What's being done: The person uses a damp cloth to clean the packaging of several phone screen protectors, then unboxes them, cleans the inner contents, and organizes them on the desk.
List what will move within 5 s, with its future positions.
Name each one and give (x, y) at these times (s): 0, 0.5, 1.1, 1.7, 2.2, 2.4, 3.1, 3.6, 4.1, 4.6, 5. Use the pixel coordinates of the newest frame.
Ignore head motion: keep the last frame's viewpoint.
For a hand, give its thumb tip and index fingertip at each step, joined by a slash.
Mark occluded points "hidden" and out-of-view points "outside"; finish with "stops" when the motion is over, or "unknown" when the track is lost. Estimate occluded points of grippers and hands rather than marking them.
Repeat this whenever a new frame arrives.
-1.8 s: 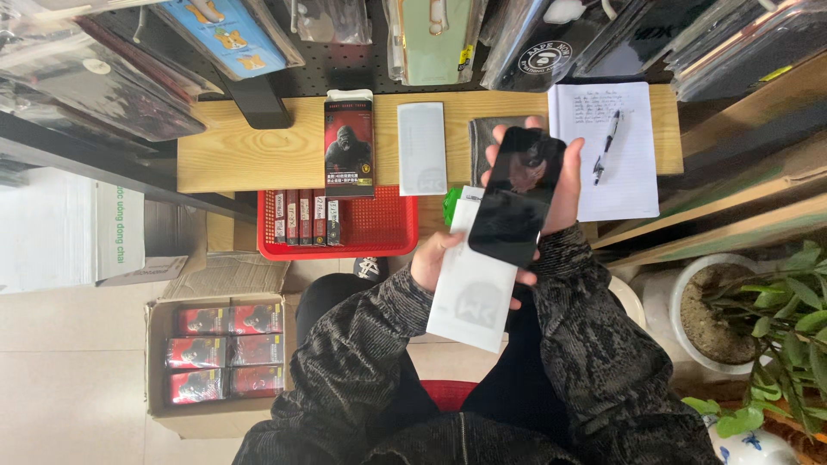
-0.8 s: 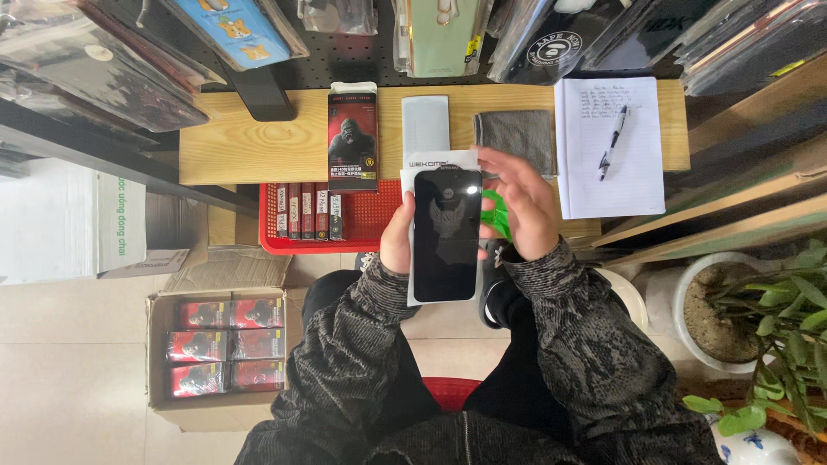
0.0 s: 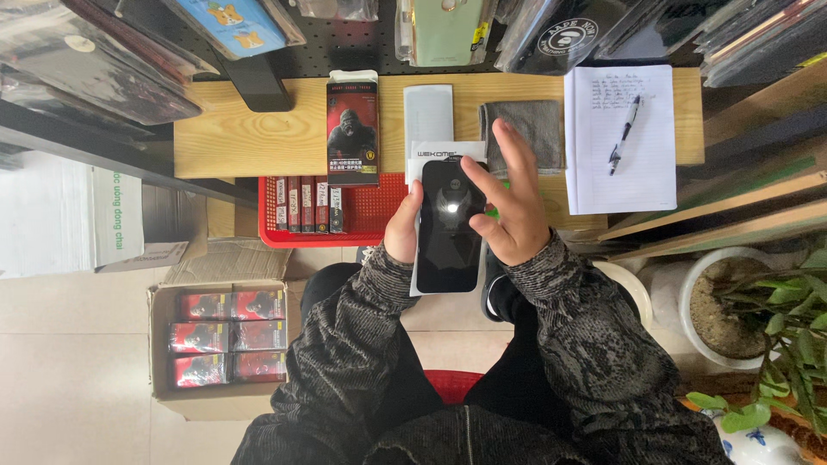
black glass screen protector: (451, 226) (399, 201) (409, 207) (451, 227) (420, 212) (402, 204) (439, 223) (451, 229) (426, 213) (457, 237) (464, 242)
white paper sleeve: (446, 218) (390, 195) (400, 200) (444, 219) (413, 204) (393, 198) (434, 215) (446, 221) (422, 208) (449, 231) (457, 235)
left hand: (413, 187)/(464, 178) (352, 169)/(420, 156) (365, 171)/(433, 165) (401, 188)/(455, 181) (375, 187)/(437, 165) (350, 174)/(427, 164) (399, 183)/(460, 176) (411, 190)/(455, 182) (384, 174)/(456, 173) (431, 192)/(469, 192) (453, 203)/(489, 209)
right hand: (476, 229)/(462, 164) (414, 313)/(384, 264) (474, 212)/(487, 228) (472, 229)/(472, 165) (423, 303)/(401, 249) (410, 323)/(386, 274) (440, 286)/(414, 239) (480, 269)/(457, 199) (416, 311)/(386, 271) (467, 263)/(440, 205) (489, 244)/(477, 173)

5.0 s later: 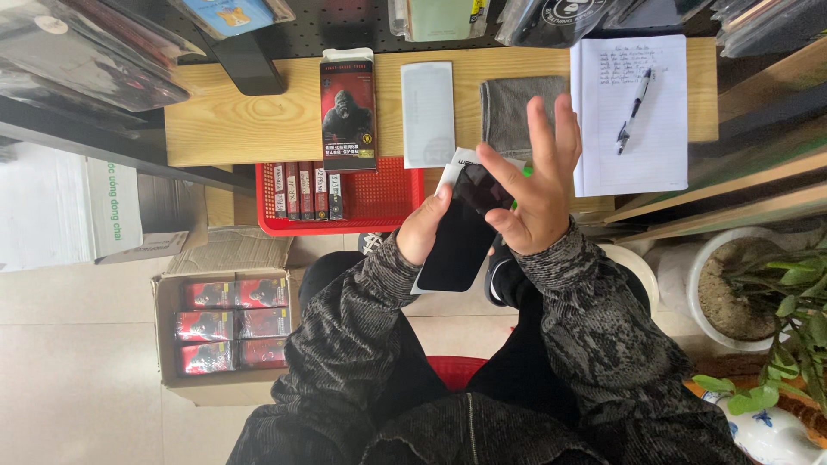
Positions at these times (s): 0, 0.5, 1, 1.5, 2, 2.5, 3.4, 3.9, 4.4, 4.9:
black glass screen protector: (464, 227) (462, 220) (448, 211) (448, 204) (421, 189) (404, 188) (363, 174) (376, 173) (371, 175) (378, 175)
white paper sleeve: (456, 221) (457, 215) (443, 206) (438, 198) (405, 182) (392, 179) (348, 164) (363, 165) (364, 170) (371, 174)
left hand: (451, 187)/(490, 193) (444, 186)/(475, 180) (410, 177)/(469, 173) (405, 171)/(438, 163) (372, 152)/(396, 146) (353, 156)/(425, 140) (305, 158)/(366, 122) (314, 150)/(381, 114) (307, 151)/(372, 120) (317, 149)/(376, 126)
right hand: (489, 230)/(477, 155) (469, 228)/(459, 158) (487, 211)/(487, 140) (499, 209)/(481, 134) (474, 230)/(451, 162) (463, 243)/(439, 178) (455, 274)/(428, 238) (416, 316)/(385, 269) (451, 283)/(430, 229) (448, 283)/(431, 231)

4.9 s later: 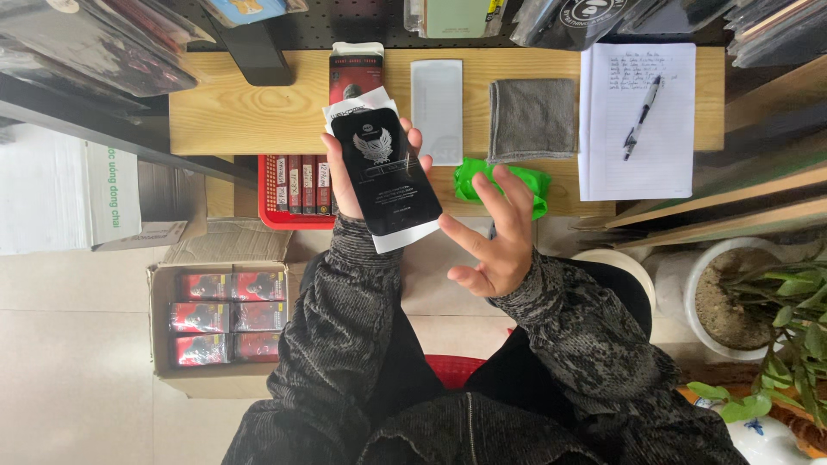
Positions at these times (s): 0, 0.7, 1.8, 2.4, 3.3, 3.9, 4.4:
black glass screen protector: (386, 172) (417, 181) (468, 220) (473, 206) (513, 196) stops
white paper sleeve: (380, 171) (410, 180) (445, 213) (459, 193) (434, 192) (428, 178) (443, 181)
left hand: (326, 143)/(387, 122) (380, 148)/(438, 148) (462, 218)/(472, 148) (501, 232)/(469, 133) (443, 180)/(449, 147) (431, 167)/(449, 145) (454, 169)/(457, 144)
right hand: (455, 282)/(440, 230) (439, 310)/(420, 261) (486, 261)/(456, 214) (483, 199)/(508, 134) (569, 164)/(507, 128) (563, 170)/(504, 135) (555, 160)/(487, 144)

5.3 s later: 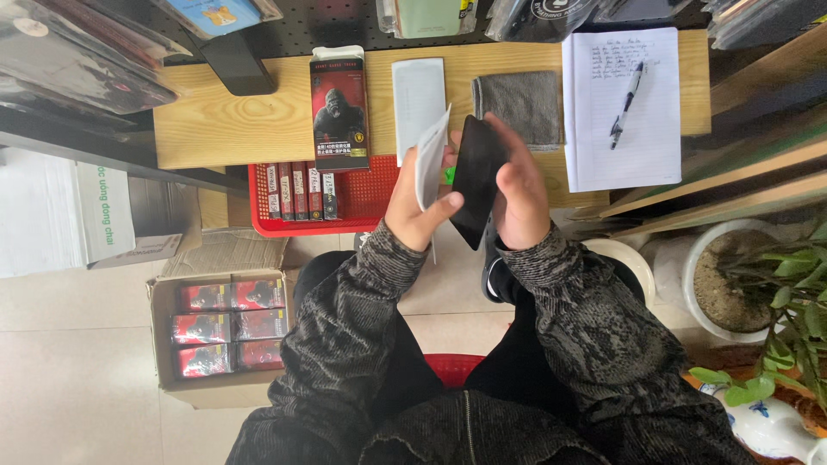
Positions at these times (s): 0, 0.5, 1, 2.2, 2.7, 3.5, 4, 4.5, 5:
black glass screen protector: (476, 182) (452, 180) (433, 189) (430, 182) (448, 183) (497, 186) (487, 198) (492, 194) (533, 155)
white paper sleeve: (430, 174) (442, 187) (420, 203) (423, 198) (434, 205) (449, 190) (447, 211) (448, 200) (446, 203)
left hand: (460, 203)/(447, 146) (455, 199)/(457, 143) (392, 179)/(463, 169) (390, 168)/(461, 162) (426, 188)/(454, 162) (444, 179)/(441, 191) (454, 189)/(443, 180) (462, 202)/(447, 175) (447, 180)/(443, 185)
right hand: (505, 174)/(489, 120) (481, 175)/(497, 115) (467, 170)/(467, 180) (483, 189)/(490, 225) (496, 159)/(499, 127) (530, 156)/(527, 101) (507, 181)/(507, 109) (516, 177)/(519, 106) (597, 129)/(575, 85)

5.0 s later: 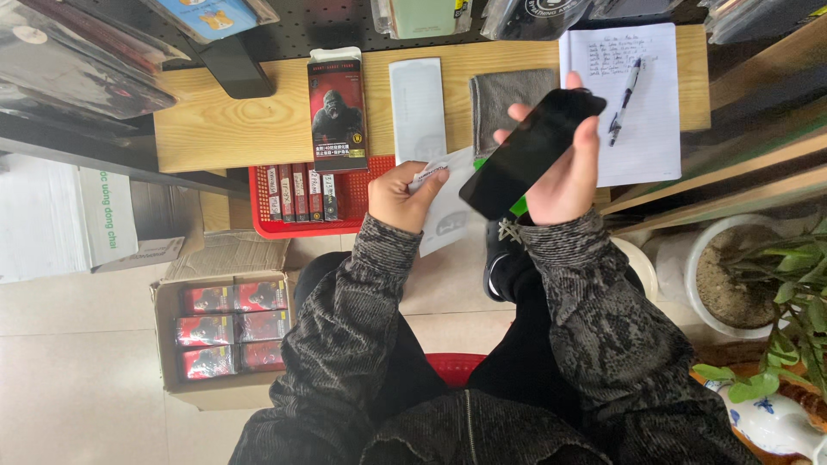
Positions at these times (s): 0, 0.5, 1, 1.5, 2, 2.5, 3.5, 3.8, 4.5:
black glass screen protector: (530, 154) (534, 141) (517, 148) (523, 146) (512, 151) (466, 157) hidden hidden hidden
white paper sleeve: (445, 203) (442, 189) (448, 190) (447, 190) (446, 199) (452, 211) (459, 215) (452, 217) (411, 176)
left hand: (445, 179)/(441, 184) (449, 189)/(453, 177) (450, 194)/(460, 181) (456, 190)/(461, 179) (463, 193)/(466, 184) (459, 184)/(453, 181) (472, 204)/(458, 170) (467, 203)/(452, 161) (351, 134)/(356, 128)
right hand: (594, 127)/(571, 83) (593, 121)/(588, 88) (560, 126)/(578, 98) (556, 126)/(593, 97) (534, 136)/(581, 97) (461, 179)/(482, 129) (473, 178)/(470, 162) (467, 184)/(467, 174) (419, 225)/(430, 250)

